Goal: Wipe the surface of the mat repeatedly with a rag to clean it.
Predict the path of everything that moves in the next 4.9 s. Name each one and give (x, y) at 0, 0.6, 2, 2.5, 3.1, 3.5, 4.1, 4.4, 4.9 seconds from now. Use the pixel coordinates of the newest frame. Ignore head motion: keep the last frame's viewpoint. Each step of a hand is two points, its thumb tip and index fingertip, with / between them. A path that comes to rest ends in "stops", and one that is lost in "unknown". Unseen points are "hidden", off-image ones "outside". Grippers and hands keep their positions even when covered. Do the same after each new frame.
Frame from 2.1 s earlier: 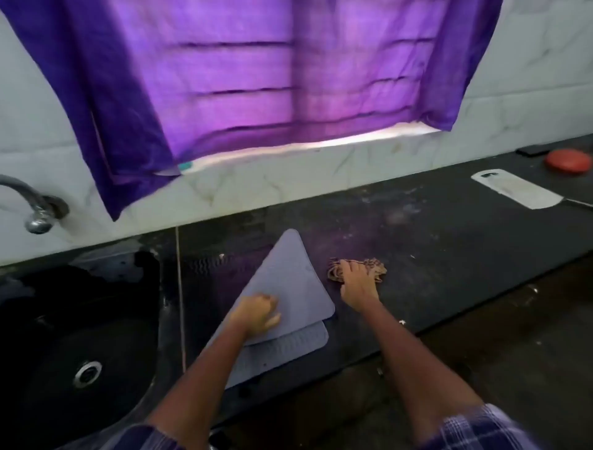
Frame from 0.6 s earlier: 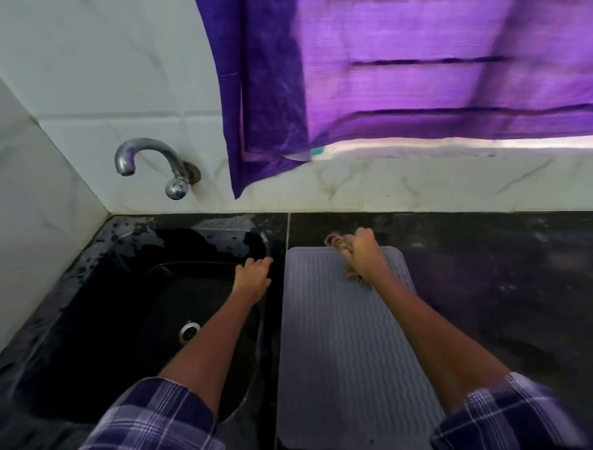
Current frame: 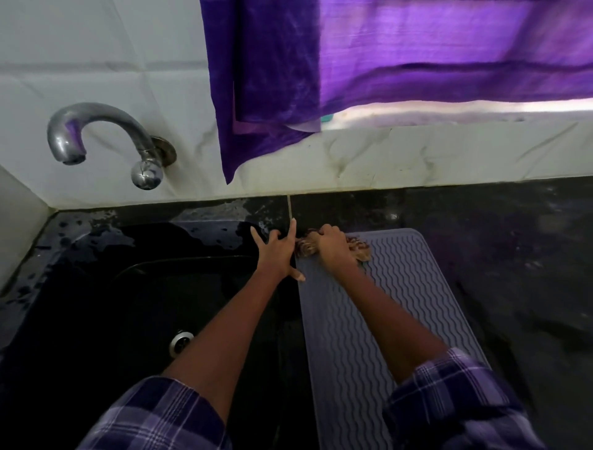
brown patterned rag: (334, 248) (330, 277) (335, 289) (335, 313) (351, 373) (356, 389) (382, 354) (355, 246) (338, 295)
left hand: (304, 280)/(291, 219) (289, 262)/(290, 222) (287, 275)/(295, 272) (293, 290)/(297, 290) (307, 332)/(308, 333) (300, 343)/(307, 333) (298, 320)/(304, 311) (309, 283)/(304, 246) (307, 293)/(297, 257)
right hand: (314, 243)/(314, 231) (305, 279)/(306, 273) (312, 286)/(317, 275) (312, 315)/(317, 301) (325, 377)/(330, 349) (346, 398)/(344, 386) (360, 344)/(356, 352) (341, 248)/(339, 236) (319, 298)/(328, 294)

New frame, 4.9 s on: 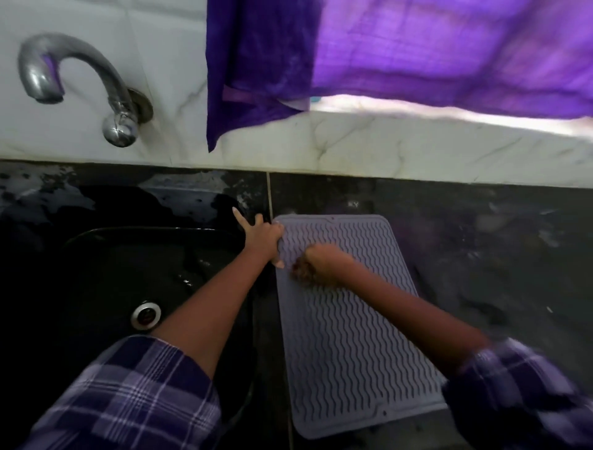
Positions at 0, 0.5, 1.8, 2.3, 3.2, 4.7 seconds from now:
brown patterned rag: (313, 271) (317, 273) (343, 276) (352, 323) (341, 380) (343, 224)
left hand: (283, 267)/(275, 233) (283, 268)/(277, 229) (287, 282)/(278, 254) (288, 302)/(277, 270) (289, 338)/(281, 305) (298, 281)/(287, 254)
right hand: (295, 272)/(303, 269) (300, 275)/(306, 272) (319, 270)/(324, 271) (329, 322)/(332, 327) (322, 390)/(323, 373) (328, 216)/(325, 212)

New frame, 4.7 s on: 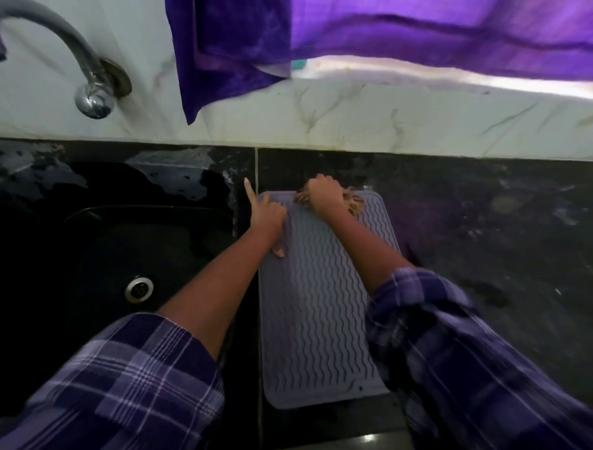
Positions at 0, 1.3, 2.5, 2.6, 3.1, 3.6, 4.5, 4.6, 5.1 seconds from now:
brown patterned rag: (330, 199) (321, 247) (348, 272) (327, 229) (366, 314) (351, 373) (359, 376) (379, 366) (337, 202)
left hand: (280, 257)/(271, 230) (282, 258)/(274, 221) (284, 261)/(277, 219) (285, 259)/(276, 220) (281, 259)/(267, 231) (291, 300)/(280, 256) (289, 322)/(277, 257) (288, 307)/(271, 250) (295, 252)/(284, 220)
right hand: (313, 191)/(313, 187) (297, 249)/(303, 242) (324, 267)/(321, 270) (315, 230)/(314, 230) (346, 297)/(339, 303) (341, 382)/(346, 368) (343, 377)/(343, 364) (356, 362)/(348, 359) (324, 198)/(324, 196)

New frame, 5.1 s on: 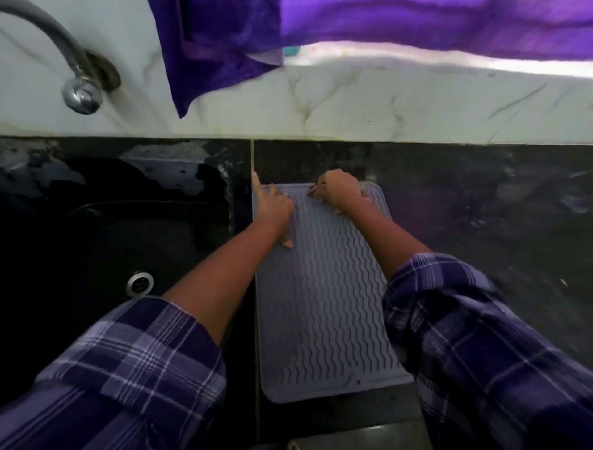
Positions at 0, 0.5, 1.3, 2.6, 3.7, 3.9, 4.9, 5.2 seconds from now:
brown patterned rag: (334, 193) (363, 270) (337, 232) (358, 344) (371, 218) (353, 199) (386, 340) (366, 277)
left hand: (291, 246)/(281, 213) (288, 245)/(278, 218) (290, 247)/(283, 203) (295, 262)/(293, 249) (307, 246)/(305, 203) (306, 245)/(302, 204) (309, 251)/(305, 212) (324, 303)/(323, 249)
right hand: (320, 189)/(321, 187) (340, 271)/(344, 266) (320, 225)/(324, 229) (332, 352)/(340, 332) (338, 212)/(349, 219) (337, 195)/(336, 195) (352, 341)/(363, 336) (346, 274)/(349, 269)

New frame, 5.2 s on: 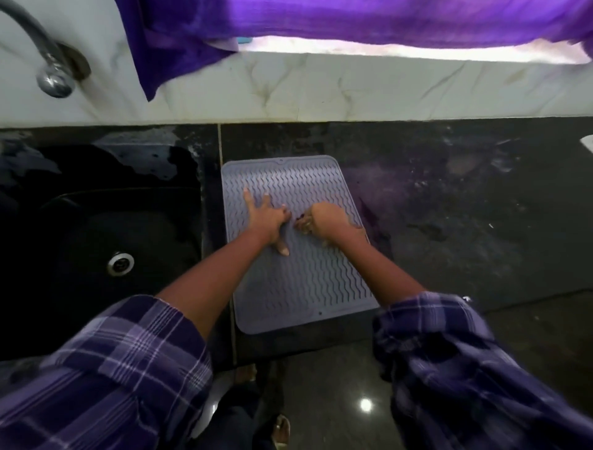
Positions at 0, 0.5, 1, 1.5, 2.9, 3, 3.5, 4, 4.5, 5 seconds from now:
brown patterned rag: (324, 229) (333, 247) (341, 203) (325, 198) (349, 275) (348, 254) (356, 303) (361, 255) (331, 176) (326, 170)
left hand: (290, 254)/(287, 211) (290, 254)/(287, 211) (298, 211)/(287, 186) (298, 214)/(290, 171) (296, 213)/(286, 179) (298, 211)/(288, 183) (304, 237)/(293, 214) (307, 196)/(299, 175) (302, 205)/(294, 174) (301, 203)/(293, 172)
right hand: (307, 228)/(310, 225) (319, 243)/(318, 244) (328, 196)/(316, 198) (310, 193)/(317, 196) (341, 271)/(339, 269) (331, 247)/(335, 250) (346, 303)/(348, 293) (352, 246)/(337, 248) (324, 168)/(328, 168) (318, 162)/(321, 159)

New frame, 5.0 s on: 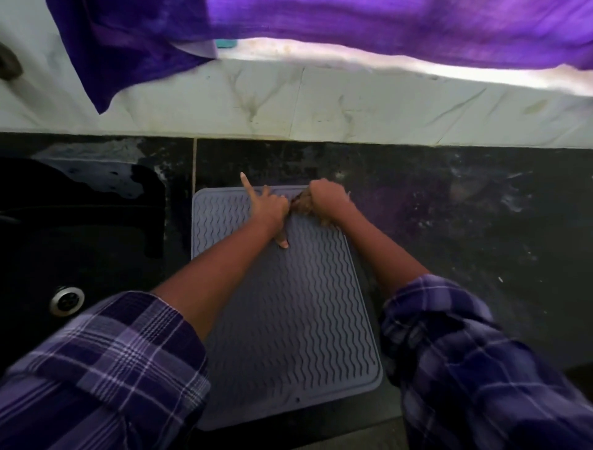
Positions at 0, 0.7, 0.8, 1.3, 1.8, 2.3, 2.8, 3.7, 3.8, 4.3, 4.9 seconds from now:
brown patterned rag: (318, 206) (332, 231) (334, 271) (339, 269) (335, 300) (365, 298) (400, 359) (410, 403) (400, 394) (282, 401) (247, 191)
left hand: (286, 243)/(280, 203) (286, 249)/(277, 209) (287, 249)/(279, 206) (287, 247)/(281, 207) (289, 332)/(289, 276) (288, 332)/(285, 271) (287, 330)/(286, 272) (287, 331)/(282, 276) (287, 331)/(282, 278) (275, 306)/(289, 273) (236, 250)/(213, 219)
right hand: (309, 197)/(313, 192) (320, 225)/(320, 222) (333, 268)/(331, 261) (334, 264)/(331, 255) (325, 294)/(320, 282) (355, 291)/(355, 288) (366, 341)/(375, 341) (397, 401)/(377, 375) (371, 396)/(352, 368) (281, 418)/(257, 401) (239, 190)/(237, 184)

